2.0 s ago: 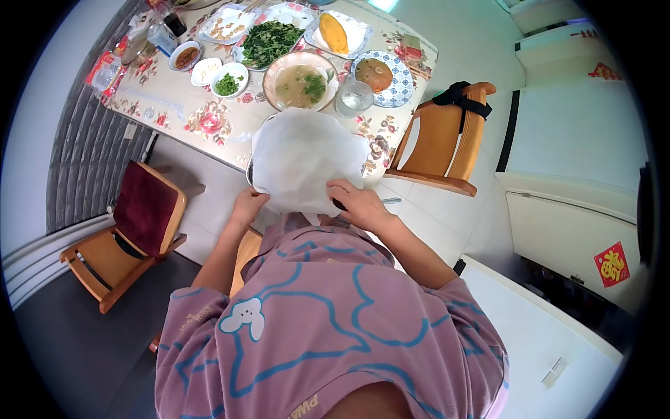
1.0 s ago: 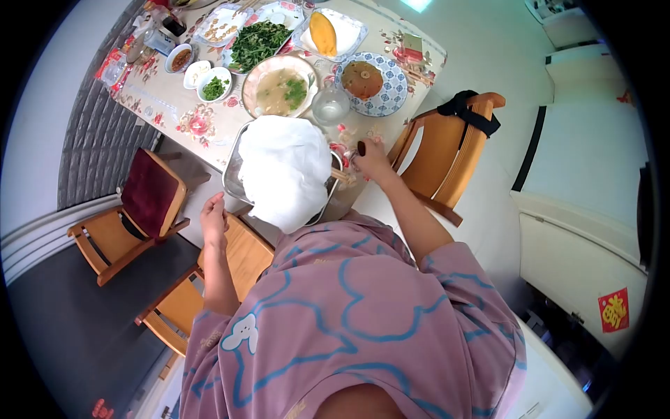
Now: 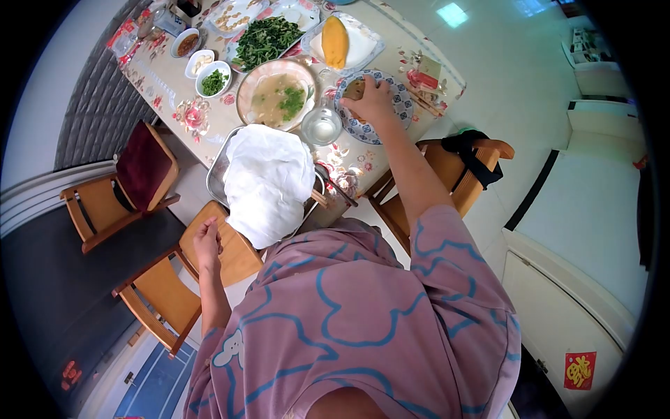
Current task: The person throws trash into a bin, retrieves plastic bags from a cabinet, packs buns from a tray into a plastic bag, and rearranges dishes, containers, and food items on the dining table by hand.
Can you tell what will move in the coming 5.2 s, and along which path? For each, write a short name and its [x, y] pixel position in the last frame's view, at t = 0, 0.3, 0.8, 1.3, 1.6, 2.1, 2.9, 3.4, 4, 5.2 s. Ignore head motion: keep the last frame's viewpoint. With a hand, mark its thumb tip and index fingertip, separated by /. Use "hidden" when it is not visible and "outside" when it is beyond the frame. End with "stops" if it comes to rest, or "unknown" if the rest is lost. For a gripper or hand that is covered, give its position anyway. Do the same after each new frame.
round brown bun: [358, 96] [363, 96] [373, 101] [363, 103] [356, 109] stops
long yellow bun: [335, 42] [335, 42] [335, 42] [335, 42] [335, 42] [333, 42] [372, 48] [395, 98] stops
left hand: [212, 221]/[216, 218] [214, 220]/[218, 216] [213, 220]/[217, 217] [211, 223]/[216, 220] [212, 225]/[215, 221] [209, 237]/[212, 234] [206, 245]/[211, 242] [210, 222]/[214, 219] [206, 229]/[214, 227] [218, 223]/[224, 223]
right hand: [343, 104]/[367, 78] [352, 95]/[373, 75] [374, 96]/[373, 78] [357, 107]/[366, 80] [348, 118]/[360, 84] [326, 41]/[353, 35] [367, 43]/[383, 40] [384, 103]/[411, 83] [435, 54]/[430, 57] [423, 77]/[437, 68]

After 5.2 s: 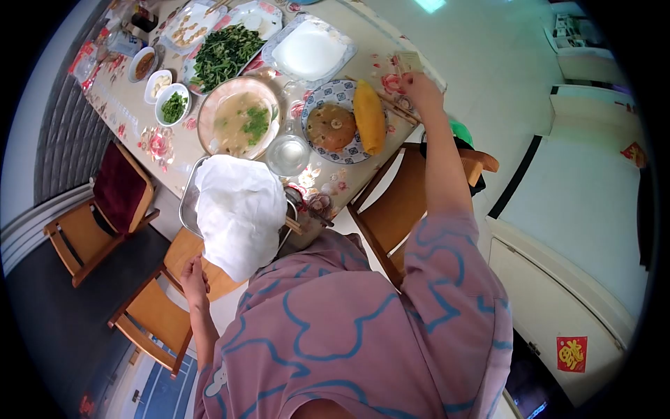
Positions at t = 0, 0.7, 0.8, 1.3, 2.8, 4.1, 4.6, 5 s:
white steamer cloth: [240, 214] [240, 214] [240, 214] [228, 214] [217, 222] [225, 222] stops
bunch of wooden chopsticks: [399, 110] [403, 104] [418, 104] [265, 206] [294, 219] [245, 191] stops
metal spoon: [311, 211] [311, 211] [311, 211] hidden hidden [308, 212] [306, 196] [247, 189]
left hand: [196, 258]/[202, 256] [193, 246]/[192, 242] [207, 237]/[198, 229] [248, 210]/[244, 201] [215, 203]/[213, 199] [187, 235]/[188, 225] [203, 235]/[209, 242] [212, 234]/[213, 242]
right hand: [399, 85]/[415, 72] [399, 127]/[408, 122] [409, 128]/[417, 124] [286, 229]/[295, 222] [311, 254]/[318, 248] [317, 205]/[320, 197] [312, 213]/[317, 206] [264, 213]/[266, 204]

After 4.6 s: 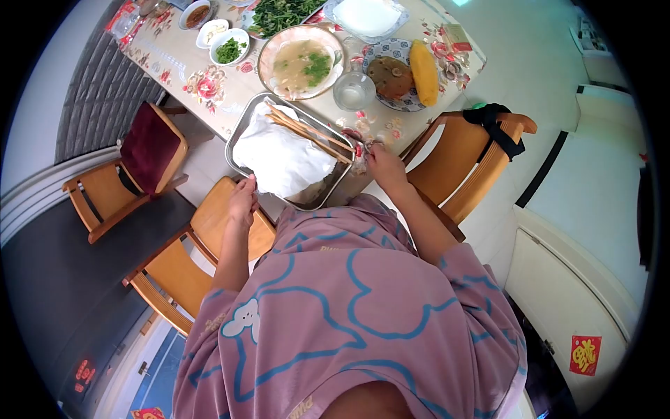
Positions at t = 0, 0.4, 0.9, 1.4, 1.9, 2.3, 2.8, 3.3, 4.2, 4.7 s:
metal spoon: [359, 145] [305, 125] [301, 124] [301, 124] [301, 124] [301, 124] hidden hidden hidden hidden
left hand: [249, 174]/[255, 182] [258, 175]/[258, 184] [252, 174]/[255, 190] [207, 161]/[212, 151] [216, 175]/[237, 136] [146, 115]/[173, 93] [118, 59]/[125, 57] outside outside outside
right hand: [367, 157]/[372, 152] [326, 144]/[329, 135] [364, 172]/[365, 172] [344, 194]/[354, 183] [222, 180]/[213, 165] [169, 111]/[168, 107] [165, 85]/[163, 87] [170, 53]/[169, 53] [140, 55]/[142, 54] [143, 53]/[146, 53]

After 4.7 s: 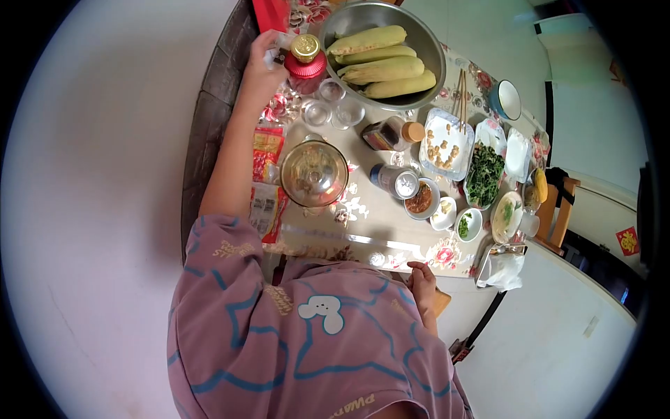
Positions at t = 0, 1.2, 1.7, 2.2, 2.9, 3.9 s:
red bottle with gold cap: [305, 65] [235, 80] [239, 90] stops
red and clear snack bag: [266, 211] [266, 211] [266, 211] [252, 219] [258, 254] [210, 151]
left hand: [291, 67]/[273, 35] [259, 93]/[220, 78] [309, 104]/[311, 93] [233, 220]/[210, 210] [279, 259]/[271, 245] [193, 146]/[188, 129]
right hand: [414, 270]/[408, 266] [408, 259]/[404, 258] [381, 246]/[380, 242] [342, 241]/[339, 240] [291, 243]/[286, 233] [336, 237]/[334, 236]

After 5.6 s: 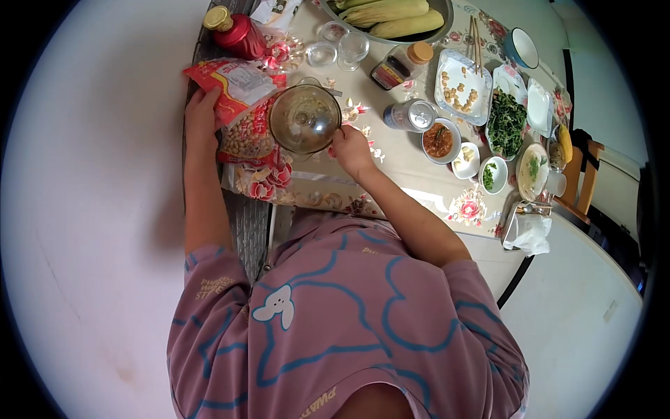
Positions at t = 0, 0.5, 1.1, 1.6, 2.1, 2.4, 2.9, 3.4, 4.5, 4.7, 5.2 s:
red and clear snack bag: [234, 86] [260, 71] stops
dark sauce bottle: [400, 66] [400, 66] [400, 63] [311, 19] [264, 37] stops
silver and blue can: [410, 115] [410, 115] [410, 115] [410, 115] [410, 115] [410, 115] [410, 114] outside [244, 9] [238, 13] [238, 13]
left hand: [217, 86]/[216, 80] [212, 79]/[198, 75] [419, 82]/[417, 50] outside [272, 19]/[239, 21] [346, 23]/[298, 1] [421, 134]/[439, 109] outside [240, 11]/outside outside [281, 2]/outside
right hand: [337, 130]/[336, 138] [368, 170]/[364, 169] [408, 193]/[403, 190] [415, 198]/[410, 196] [417, 199]/[410, 198] [416, 198]/[410, 196] [419, 197]/[413, 194] [415, 183]/[409, 181] [411, 170]/[405, 171] [410, 169]/[404, 170] [417, 183]/[412, 183]

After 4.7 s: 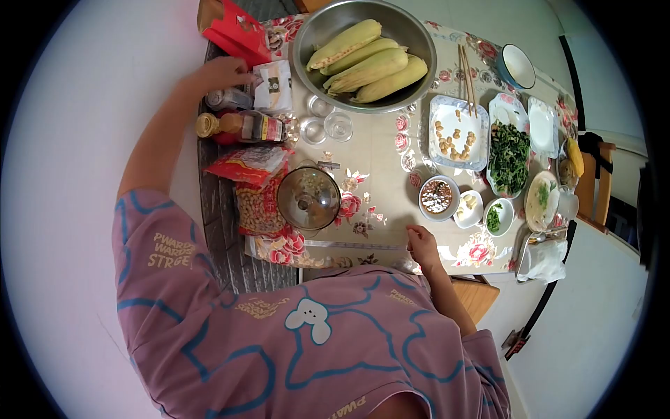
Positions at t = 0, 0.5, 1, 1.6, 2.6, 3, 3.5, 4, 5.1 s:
white tissue pack: [272, 86] [275, 89] [312, 12] [456, 46] [446, 52] stops
red cardboard box: [236, 31] [236, 31] [236, 31] [236, 31] [225, 56] stops
small clear glass: [312, 130] [312, 130] [312, 130] [312, 130] [312, 130] [312, 130] [314, 133] [357, 176] [365, 188]
small clear glass: [319, 106] [319, 106] [319, 106] [319, 106] [319, 106] [319, 106] [317, 105] [369, 151] [380, 165]
small clear glass jug: [338, 127] [338, 127] [338, 127] [338, 127] [338, 127] [338, 127] [334, 123] [397, 196] [403, 209]
steel basin of corn: [363, 57] [363, 57] [363, 57] [363, 57] [363, 57] [363, 57] [363, 57] [363, 57] [345, 66]
left hand: [249, 85]/[245, 65] [268, 77]/[272, 69] outside [449, 55]/[451, 58] [195, 74]/[202, 59] [287, 105]/[294, 92] [315, 124]/[323, 113] [356, 167]/[359, 165] [322, 113]/[312, 104]
right hand: [410, 230]/[406, 230] [418, 242]/[415, 240] [412, 235]/[408, 232] [434, 244]/[429, 241] [419, 238]/[414, 237] [406, 228]/[403, 224] [353, 147]/[338, 132] [405, 216]/[399, 210] [405, 228]/[405, 223]

